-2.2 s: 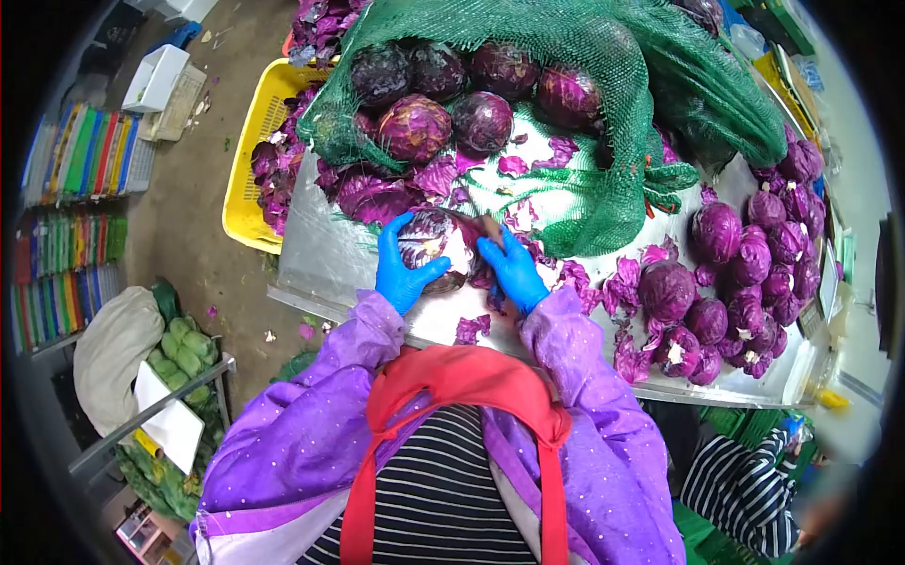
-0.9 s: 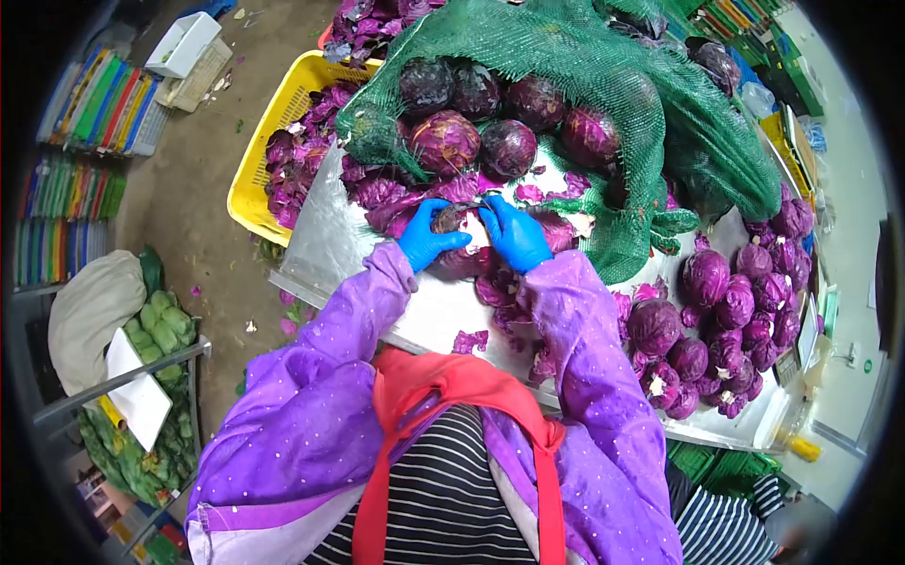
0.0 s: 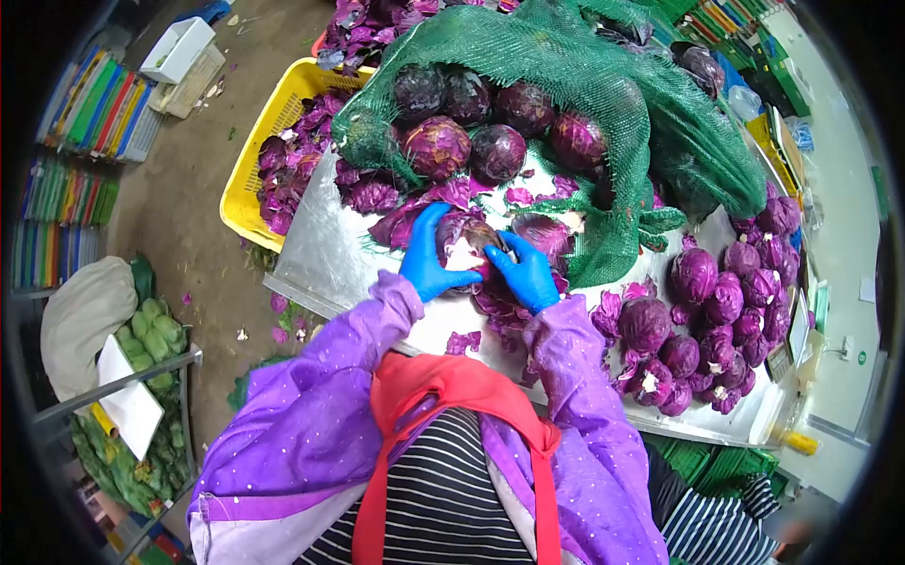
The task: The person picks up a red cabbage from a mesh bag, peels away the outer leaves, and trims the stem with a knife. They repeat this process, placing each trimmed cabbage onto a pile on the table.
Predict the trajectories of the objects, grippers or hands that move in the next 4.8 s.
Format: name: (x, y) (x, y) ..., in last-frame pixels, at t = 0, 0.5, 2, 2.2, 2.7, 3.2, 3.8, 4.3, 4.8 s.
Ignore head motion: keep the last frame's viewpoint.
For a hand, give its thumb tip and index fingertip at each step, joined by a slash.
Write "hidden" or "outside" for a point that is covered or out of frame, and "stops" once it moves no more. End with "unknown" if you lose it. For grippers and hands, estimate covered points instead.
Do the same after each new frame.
large red cabbage: (464, 246) (474, 248) (497, 256) (500, 259) (456, 258) (457, 263) (456, 274) (449, 281) (414, 270)
knife with wooden handle: (498, 243) (492, 237) (551, 252) (531, 265) (543, 275) (508, 266) (474, 269) (540, 259) (476, 269)
left hand: (476, 276)/(444, 208) (490, 272)/(462, 215) (503, 286)/(498, 228) (503, 286)/(495, 228) (470, 285)/(434, 230) (470, 296)/(433, 230) (474, 291)/(441, 241) (437, 297)/(413, 246) (424, 294)/(391, 240)
right hand: (489, 252)/(501, 235) (499, 248)/(507, 216) (530, 260)/(533, 248) (517, 281)/(527, 262) (525, 281)/(531, 266) (492, 277)/(503, 260) (480, 281)/(488, 263) (524, 266)/(537, 247) (464, 285)/(466, 264)

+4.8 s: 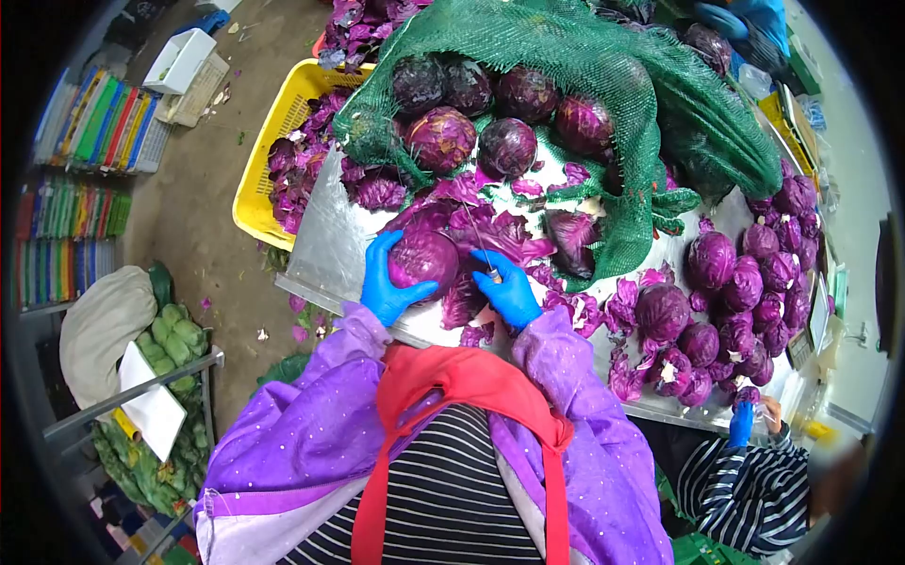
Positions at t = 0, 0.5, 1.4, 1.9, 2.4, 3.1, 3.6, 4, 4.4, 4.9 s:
large red cabbage: (423, 264) (408, 259) (492, 268) (658, 322) (715, 423) (718, 405) stops
red cabbage: hidden hidden hidden hidden hidden (366, 134) (366, 134) (367, 117) (414, 226) (420, 211)
knife with wooden handle: (486, 260) (466, 241) (555, 265) (690, 393) (712, 450) (712, 346) (652, 292) (615, 280) (571, 268) (520, 276)
heap of loose cabbage leaves: (445, 219) (445, 219) (445, 219) (445, 219) (445, 219) (447, 232) (349, 196) (356, 220) stops
left hand: (433, 288)/(398, 234) (405, 263)/(390, 225) (463, 228)/(506, 231) (678, 280)/(685, 313) (727, 408)/(706, 430) (486, 290)/(489, 252) (326, 190)/(324, 174) (383, 122)/(357, 87) (390, 231)/(361, 189) (434, 224)/(421, 169)
right hand: (474, 277)/(476, 255) (453, 257)/(455, 254) (535, 276)/(533, 250) (686, 389)/(681, 371) (715, 442)/(720, 440) (713, 333)/(709, 322) (646, 285)/(639, 277) (597, 276)/(593, 268) (547, 269)/(545, 263) (505, 291)/(505, 295)

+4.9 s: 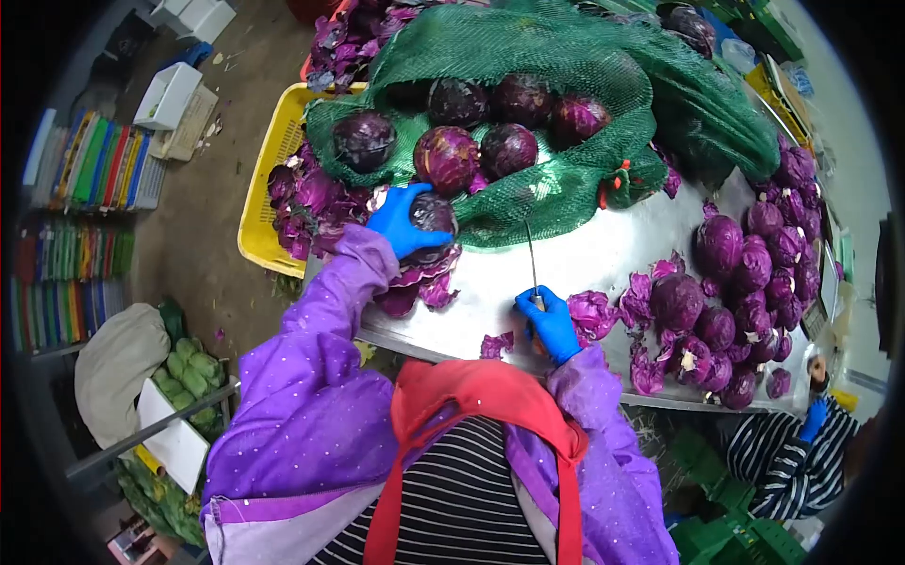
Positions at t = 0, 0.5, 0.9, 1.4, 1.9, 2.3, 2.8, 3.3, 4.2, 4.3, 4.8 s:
red cabbage: (426, 226) (487, 290) (455, 291) (471, 301) (468, 302) (454, 303) (466, 302) (485, 303) (493, 301) stops
knife with wooden handle: (534, 282) (551, 293) (515, 308) (518, 304) (528, 311) (500, 288) (533, 275) (579, 297) (568, 276) (558, 291) (561, 294)
left hand: (443, 240)/(425, 185) (507, 313)/(474, 270) (488, 320)/(454, 267) (509, 323)/(487, 268) (499, 327)/(486, 272) (485, 311)/(452, 276) (489, 315)/(460, 275) (510, 333)/(476, 274) (517, 332)/(490, 272) (517, 334)/(490, 275) (500, 336)/(509, 271)
right hand: (521, 299)/(522, 303) (537, 305)/(539, 306) (520, 337)/(527, 329) (527, 332)/(537, 329) (527, 318)/(532, 313) (505, 309)/(504, 286) (531, 290)/(527, 285) (567, 300)/(578, 283) (564, 290)/(563, 282) (542, 303)/(546, 292) (546, 309)/(556, 278)

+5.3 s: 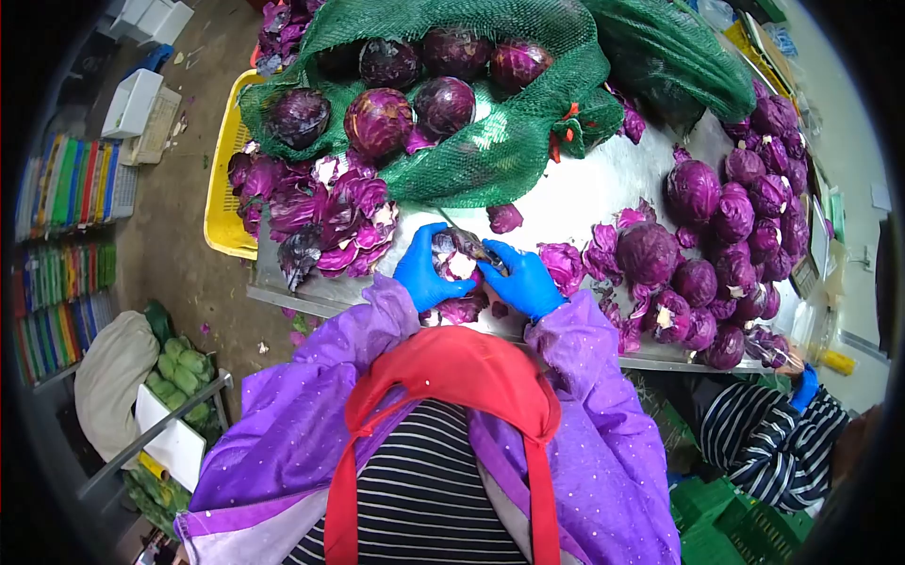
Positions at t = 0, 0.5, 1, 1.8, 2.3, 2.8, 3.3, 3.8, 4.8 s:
red cabbage: (455, 258) (463, 248) (469, 253) (478, 254) (449, 260) (467, 253) (464, 255) (467, 250) (451, 257)
knife with wooden handle: (478, 247) (527, 235) (501, 253) (522, 223) (525, 248) (479, 253) (504, 237) (483, 254) (538, 249)
left hand: (473, 284)/(445, 229) (468, 278)/(450, 213) (480, 286)/(447, 219) (490, 286)/(466, 225) (469, 284)/(421, 228) (482, 280)/(453, 227) (480, 286)/(448, 221) (480, 281)/(452, 222) (468, 278)/(423, 232)
right hand: (483, 270)/(485, 245) (509, 251)/(512, 244) (494, 268)/(512, 238) (526, 233)/(520, 229) (527, 262)/(517, 264) (482, 268)/(498, 237) (508, 254)/(507, 241) (486, 272)/(506, 240) (535, 247)/(540, 241)

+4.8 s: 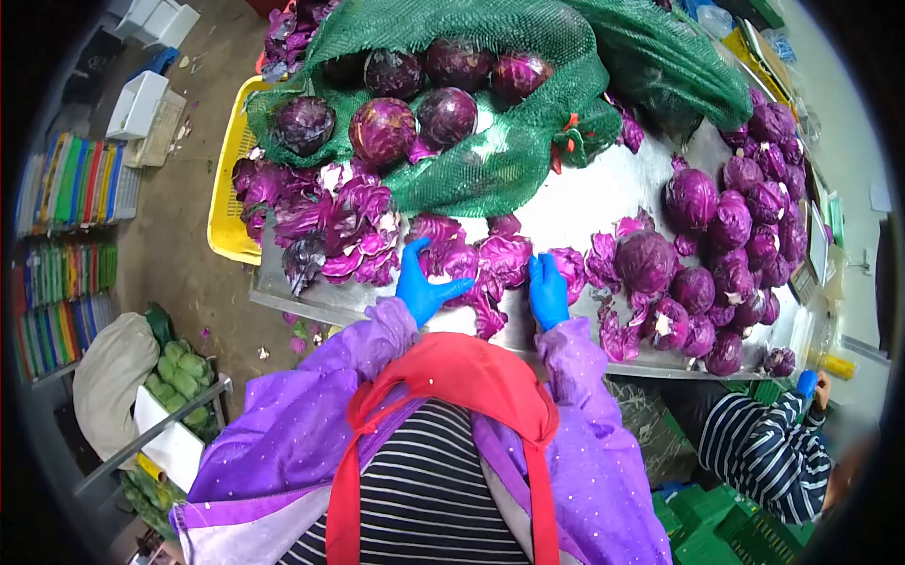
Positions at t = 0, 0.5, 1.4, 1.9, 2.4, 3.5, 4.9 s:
red cabbage: (452, 264) (469, 263) (448, 279) (447, 286) (431, 283) (477, 243) (464, 292)
knife with wooden handle: (537, 257) (475, 268) (529, 226) (477, 253) (478, 239) (510, 249) (518, 263)
left hand: (469, 285)/(425, 239) (487, 294)/(453, 230) (450, 309)/(444, 263) (454, 304)/(438, 260) (440, 305)/(426, 255) (471, 236)/(460, 214) (460, 306)/(468, 264)
right hand: (534, 255)/(540, 249) (488, 288)/(502, 247) (530, 239)/(519, 246) (477, 278)/(485, 252) (475, 259)/(481, 241) (498, 244)/(511, 226) (505, 264)/(517, 257)

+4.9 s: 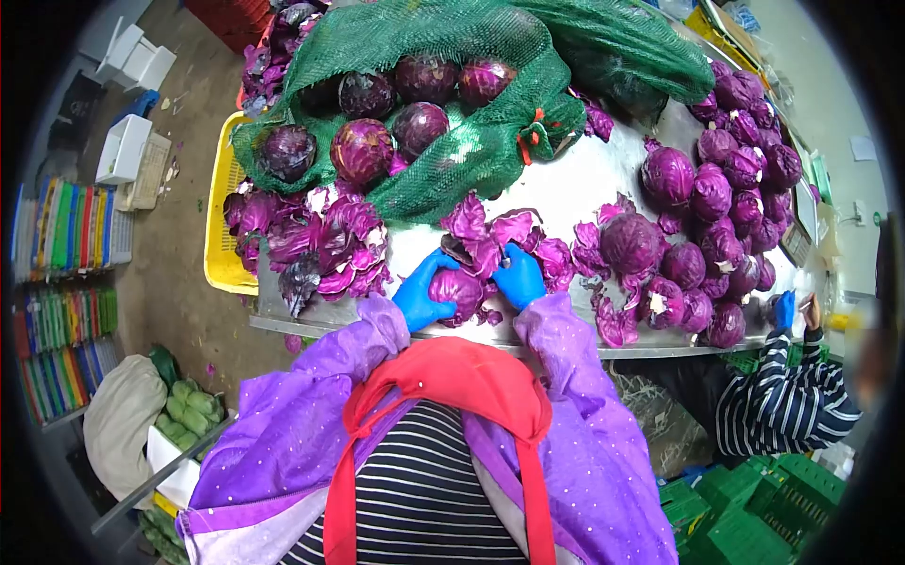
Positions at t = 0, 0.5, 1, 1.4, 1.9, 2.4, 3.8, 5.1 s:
red cabbage: (454, 294) (450, 291) (435, 291) (427, 284) (445, 287) (449, 260) (433, 233) (564, 247)
knife with wooden handle: (505, 261) (489, 264) (500, 236) (497, 269) (481, 268) (482, 258) (565, 230) (628, 254)
left hand: (452, 307)/(455, 266) (451, 304)/(444, 248) (444, 297)/(421, 248) (427, 280)/(412, 257) (459, 313)/(435, 259) (461, 290)/(450, 240) (393, 219)/(440, 216) (528, 200)/(567, 205)
right hand: (492, 264)/(503, 256) (465, 269)/(488, 244) (487, 238)/(505, 225) (475, 271)/(488, 251) (469, 273)/(473, 263) (469, 262)/(474, 248) (541, 238)/(535, 226) (610, 255)/(604, 251)

